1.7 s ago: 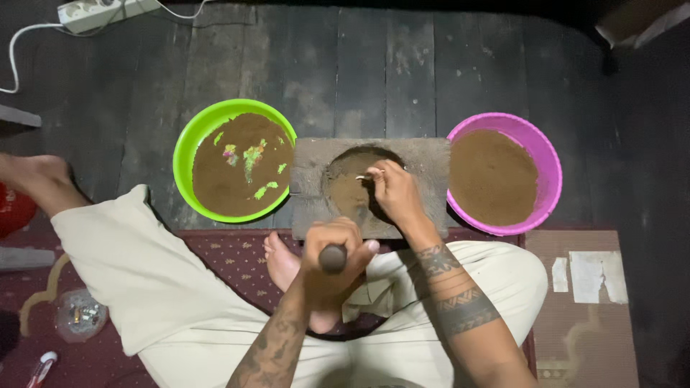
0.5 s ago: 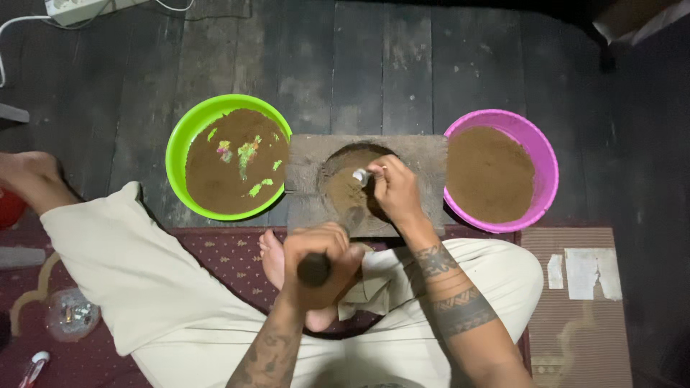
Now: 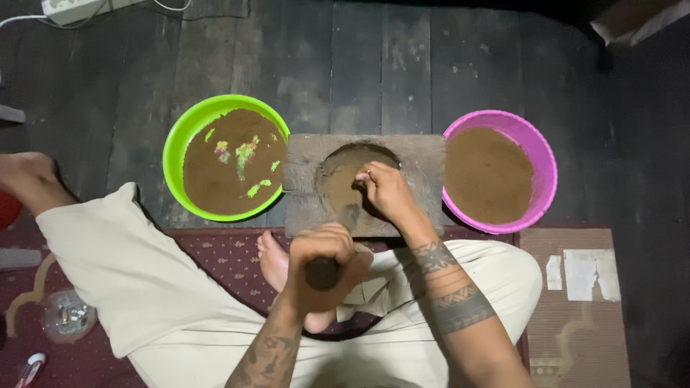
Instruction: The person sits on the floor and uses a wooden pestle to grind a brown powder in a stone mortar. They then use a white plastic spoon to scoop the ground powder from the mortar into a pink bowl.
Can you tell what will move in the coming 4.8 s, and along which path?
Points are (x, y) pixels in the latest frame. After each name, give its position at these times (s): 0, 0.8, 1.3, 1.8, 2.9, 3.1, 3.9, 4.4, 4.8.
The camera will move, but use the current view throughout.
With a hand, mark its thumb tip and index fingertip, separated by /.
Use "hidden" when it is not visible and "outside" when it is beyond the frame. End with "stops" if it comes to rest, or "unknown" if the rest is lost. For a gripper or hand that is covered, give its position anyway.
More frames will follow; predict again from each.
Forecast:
dark wooden pestle: (333, 247) (332, 233) (327, 251) (324, 243) (332, 217) (320, 245) (336, 220) (329, 225) (354, 211)
white plastic spoon: (361, 180) (374, 167) (367, 175) (361, 184) (364, 173) (367, 175) (390, 167) (371, 174) (369, 167)
left hand: (372, 255)/(344, 279) (360, 238)/(332, 263) (363, 258)/(326, 284) (357, 252)/(328, 278) (361, 217)/(334, 249) (350, 248)/(317, 277) (353, 230)/(337, 244) (295, 239)/(305, 189) (318, 205)/(326, 160)
right hand: (358, 175)/(360, 181) (382, 161)/(375, 170) (370, 171)/(365, 177) (360, 171)/(366, 182) (365, 169)/(366, 173) (376, 167)/(368, 173) (392, 162)/(389, 166) (374, 165)/(371, 169) (385, 156)/(379, 156)

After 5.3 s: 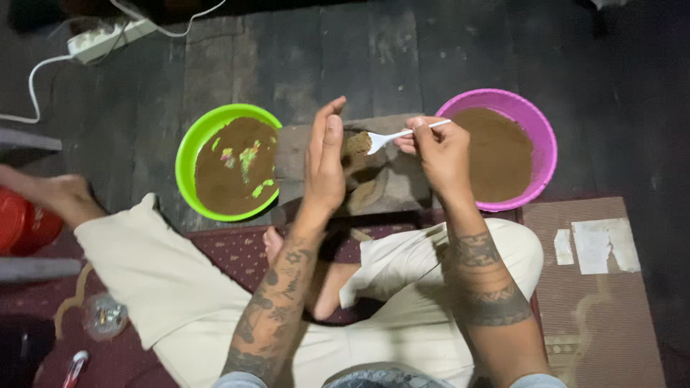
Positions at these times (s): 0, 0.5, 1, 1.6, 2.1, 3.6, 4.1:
dark wooden pestle: (343, 194) (343, 194) (343, 194) (343, 194) (309, 200) (219, 195) (251, 193)
white plastic spoon: (392, 136) (514, 150) (534, 148) (519, 152) (372, 165) (366, 163) (362, 162)
left hand: (332, 122)/(342, 98) (474, 109)/(492, 99) (481, 114)/(489, 109) (428, 166)/(422, 122) (319, 193)/(306, 199) (170, 225)/(183, 234) (223, 209)/(228, 216)
right hand: (417, 122)/(408, 123) (547, 153)/(538, 147) (558, 159)/(554, 152) (555, 158)/(542, 159) (386, 159)/(382, 160) (382, 156)/(379, 159) (380, 153)/(377, 157)

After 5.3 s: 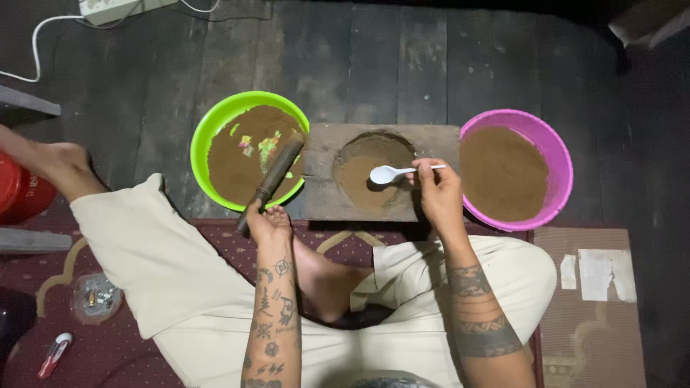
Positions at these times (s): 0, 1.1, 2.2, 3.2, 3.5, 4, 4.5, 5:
white plastic spoon: (402, 171) (373, 164) (378, 175) (416, 171) (466, 163) (552, 165) (527, 189) (533, 166)
left hand: (258, 199)/(265, 211) (325, 144)/(331, 138) (323, 148)/(345, 138) (372, 138)/(398, 127) (413, 129)/(448, 123) (495, 130)/(518, 129) (493, 155)/(491, 160) (499, 151)/(501, 141)
right hand: (425, 163)/(417, 164) (383, 175)/(381, 175) (393, 180)/(397, 186) (425, 172)/(422, 184) (482, 166)/(472, 177) (569, 175)/(550, 173) (533, 199)/(521, 192) (543, 182)/(536, 172)

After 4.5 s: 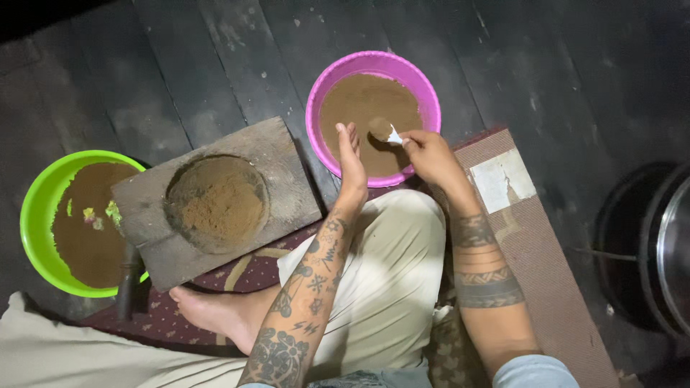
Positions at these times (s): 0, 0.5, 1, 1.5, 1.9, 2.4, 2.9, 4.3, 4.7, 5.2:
white plastic spoon: (397, 138) (383, 118) (234, 208) (241, 207) (228, 215) (186, 226) (244, 192) (242, 201) (239, 202) (270, 182)
left hand: (336, 126)/(352, 121) (317, 136)/(330, 112) (102, 229)/(118, 183) (89, 241)/(117, 193) (97, 240)/(126, 194) (95, 241)/(128, 194) (124, 239)/(158, 193) (143, 222)/(183, 181) (147, 219)/(185, 179) (201, 179)/(222, 142)
right hand: (404, 147)/(394, 142) (396, 133)/(390, 122) (251, 213)/(242, 206) (259, 203)/(271, 206) (244, 217)/(260, 218) (208, 242)/(208, 235) (256, 194)/(269, 196) (246, 200)/(247, 204) (243, 202)/(245, 205) (276, 182)/(275, 187)

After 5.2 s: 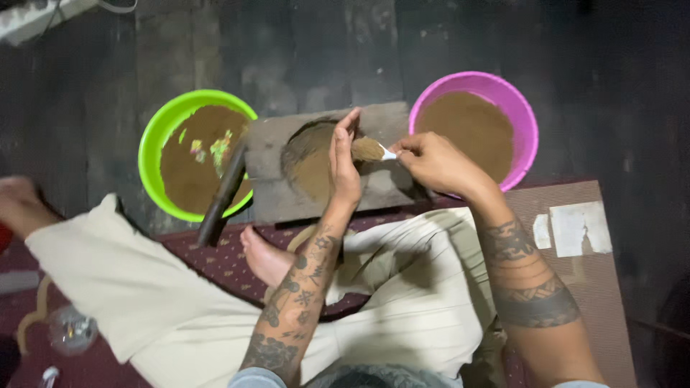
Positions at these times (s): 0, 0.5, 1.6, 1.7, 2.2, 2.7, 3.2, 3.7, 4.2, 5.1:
white plastic spoon: (388, 154) (510, 156) (477, 148) (469, 154) (487, 142) (342, 162) (334, 162) (334, 161) (332, 173) (342, 162)
left hand: (340, 132)/(358, 109) (473, 129)/(468, 107) (447, 155)/(440, 140) (443, 154)/(441, 141) (450, 162)/(473, 138) (276, 142)/(288, 117) (272, 156)/(291, 131) (272, 154)/(297, 133) (274, 151)/(300, 139) (271, 162)/(303, 137)
right hand: (396, 155)/(388, 161) (520, 160)/(506, 155) (484, 158)/(480, 153) (473, 163)/(466, 161) (496, 155)/(491, 152) (357, 171)/(349, 162) (352, 163)/(358, 172) (349, 169)/(356, 178) (344, 178)/(352, 184) (350, 165)/(344, 170)

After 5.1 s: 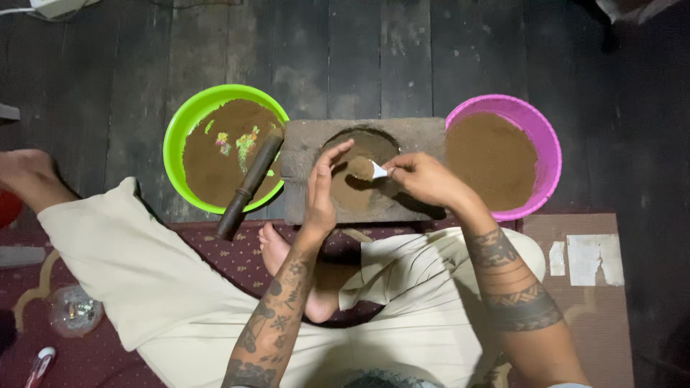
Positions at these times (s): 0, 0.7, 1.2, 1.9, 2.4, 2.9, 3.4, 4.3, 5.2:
white plastic spoon: (381, 171) (407, 166) (501, 159) (512, 165) (501, 174) (499, 165) (366, 164) (345, 186) (359, 184)
left hand: (319, 165)/(349, 143) (380, 161)/(370, 125) (490, 147)/(488, 118) (499, 130)/(495, 128) (497, 134)/(493, 131) (419, 162)/(427, 129) (293, 152)/(315, 122) (298, 154)/(320, 126) (300, 157)/(325, 133)
right hand: (389, 175)/(380, 180) (418, 167)/(408, 169) (513, 168)/(499, 161) (511, 175)/(506, 168) (506, 184)/(506, 178) (505, 179)/(504, 172) (379, 178)/(379, 166) (350, 200)/(353, 197) (363, 197)/(373, 198)

